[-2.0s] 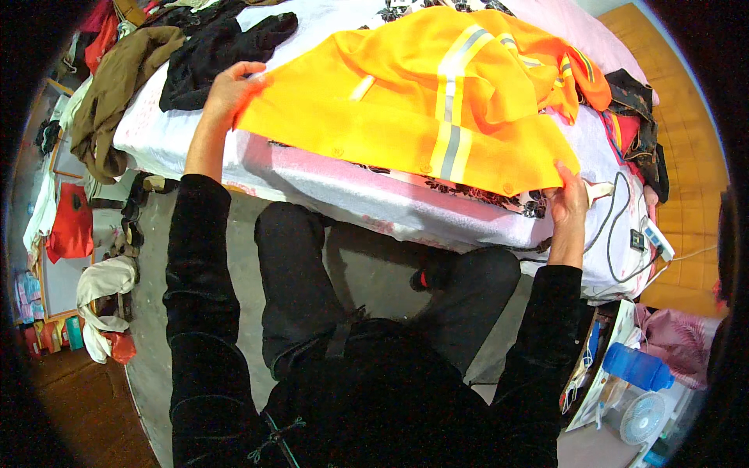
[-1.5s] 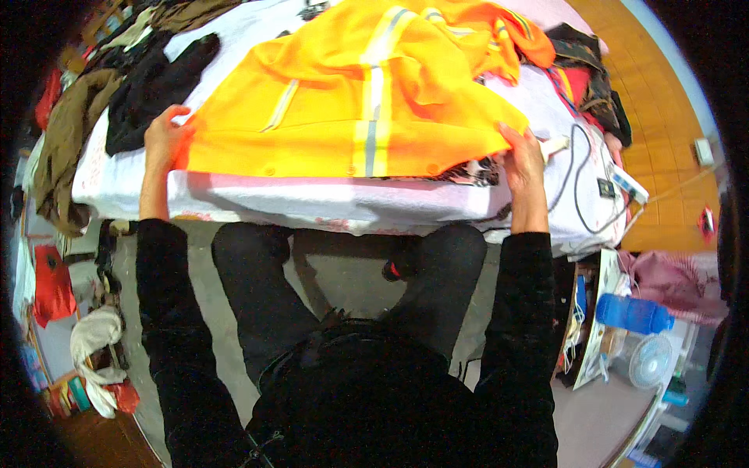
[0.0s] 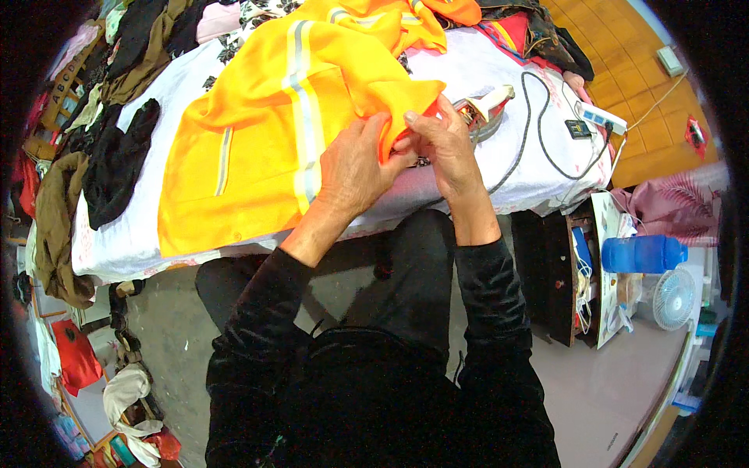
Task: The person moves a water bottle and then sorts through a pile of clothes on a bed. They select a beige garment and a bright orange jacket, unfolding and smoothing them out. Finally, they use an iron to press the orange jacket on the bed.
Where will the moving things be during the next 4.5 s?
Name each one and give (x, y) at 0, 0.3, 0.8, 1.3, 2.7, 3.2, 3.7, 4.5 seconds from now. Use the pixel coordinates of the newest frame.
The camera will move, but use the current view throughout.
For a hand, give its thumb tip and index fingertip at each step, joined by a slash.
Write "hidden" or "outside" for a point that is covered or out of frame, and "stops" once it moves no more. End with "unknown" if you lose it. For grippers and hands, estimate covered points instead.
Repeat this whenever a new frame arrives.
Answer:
orange reflective jacket: (298, 123) (295, 115) (295, 113) (311, 113) (303, 120) stops
red and silver electric iron: (482, 115) (482, 115) (482, 115) (482, 115) (482, 138) (365, 169) (404, 171) (412, 162)
left hand: (397, 151)/(380, 116) (359, 126)/(362, 118) (362, 140)/(366, 124) (425, 190)/(418, 170) (319, 198)/(319, 176) (284, 195)/(283, 174) stops
right hand: (410, 114)/(412, 96) (421, 145)/(433, 128) (416, 131)/(435, 106) (466, 84)/(474, 71) (489, 128)/(489, 78) (358, 148)/(349, 123) (408, 150)/(399, 117) (417, 140)/(405, 109)

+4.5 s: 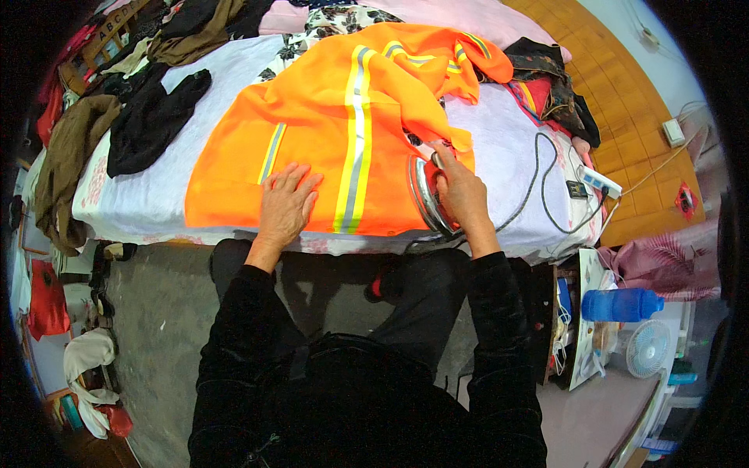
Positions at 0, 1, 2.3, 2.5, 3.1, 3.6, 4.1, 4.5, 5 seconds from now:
red and silver electric iron: (432, 194) (409, 194) (399, 194) (390, 198) (354, 193) (361, 196) (342, 194) (339, 193) (366, 201)
left hand: (314, 195)/(317, 176) (315, 197)/(319, 177) (237, 169)/(227, 149) stops
right hand: (442, 176)/(437, 147) (417, 177)/(412, 149) (409, 185)/(397, 152) (400, 189)/(387, 157) (359, 182)/(345, 153) (367, 187)/(353, 157) (347, 182)/(332, 156) (342, 180)/(330, 155) (369, 185)/(366, 152)

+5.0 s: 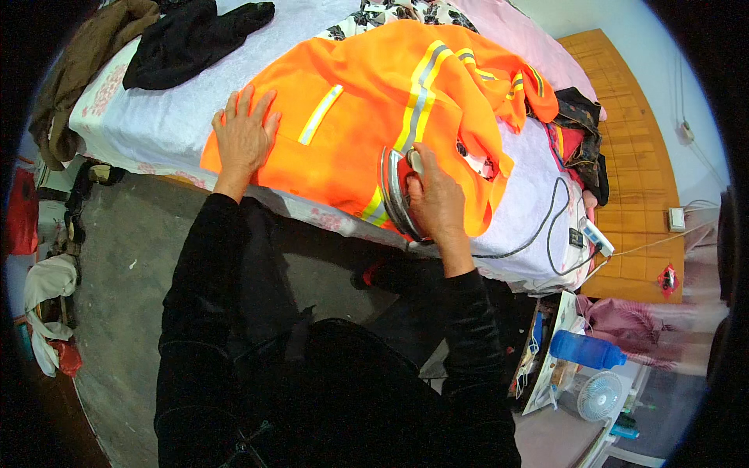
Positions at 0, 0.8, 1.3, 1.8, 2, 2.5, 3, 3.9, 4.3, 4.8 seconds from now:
red and silver electric iron: (403, 193) (371, 179) (423, 196) (411, 190) (370, 171) (321, 142) (342, 161) (324, 164) (258, 143) (237, 136)
left hand: (276, 115)/(271, 91) (278, 115)/(273, 91) (279, 117)/(273, 92) (264, 109)/(261, 87) (266, 110)/(264, 87) (265, 111)/(263, 88) (261, 109)/(256, 86) (332, 143)/(346, 111) (265, 123)/(279, 94) (233, 119)/(251, 78)
right hand: (412, 179)/(420, 145) (381, 162)/(390, 131) (434, 182)/(447, 153) (422, 176)/(430, 142) (378, 152)/(383, 119) (325, 125)/(326, 90) (340, 140)/(356, 109) (396, 155)/(405, 133) stops

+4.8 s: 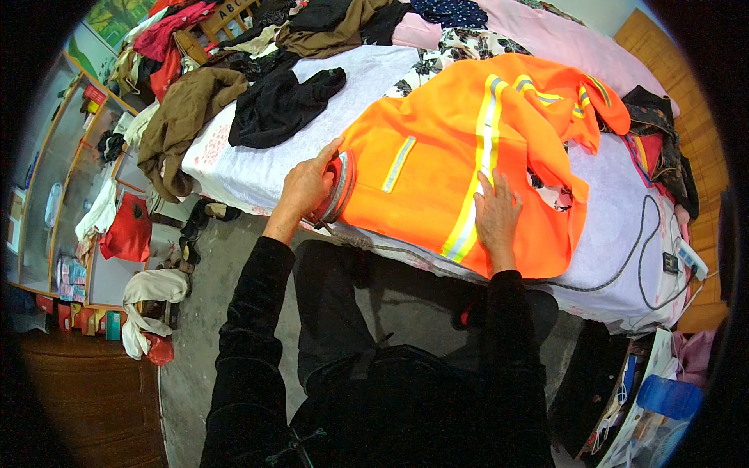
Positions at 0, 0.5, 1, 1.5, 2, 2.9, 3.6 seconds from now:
red and silver electric iron: (332, 187) (328, 182) (323, 190) (318, 190) (358, 180) (384, 199) (406, 178)
left hand: (327, 173)/(336, 139) (323, 165)/(330, 132) (315, 175)/(325, 141) (312, 174)/(324, 138) (363, 164)/(365, 123) (391, 195)/(402, 158) (415, 164)/(411, 134)

